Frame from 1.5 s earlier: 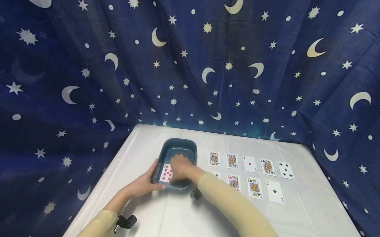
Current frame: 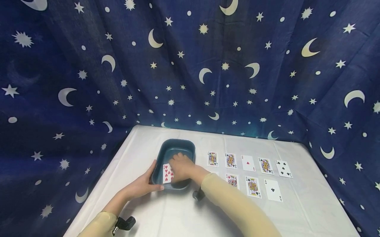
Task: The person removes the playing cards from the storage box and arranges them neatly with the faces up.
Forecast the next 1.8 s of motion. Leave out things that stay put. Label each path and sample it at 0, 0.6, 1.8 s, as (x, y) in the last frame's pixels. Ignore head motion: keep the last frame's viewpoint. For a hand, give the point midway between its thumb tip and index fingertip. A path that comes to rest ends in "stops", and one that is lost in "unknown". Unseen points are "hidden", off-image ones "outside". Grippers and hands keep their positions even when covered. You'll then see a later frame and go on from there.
red hearts number card: (169, 173) (193, 161) (292, 191)
right hand: (172, 174) (196, 161) (295, 193)

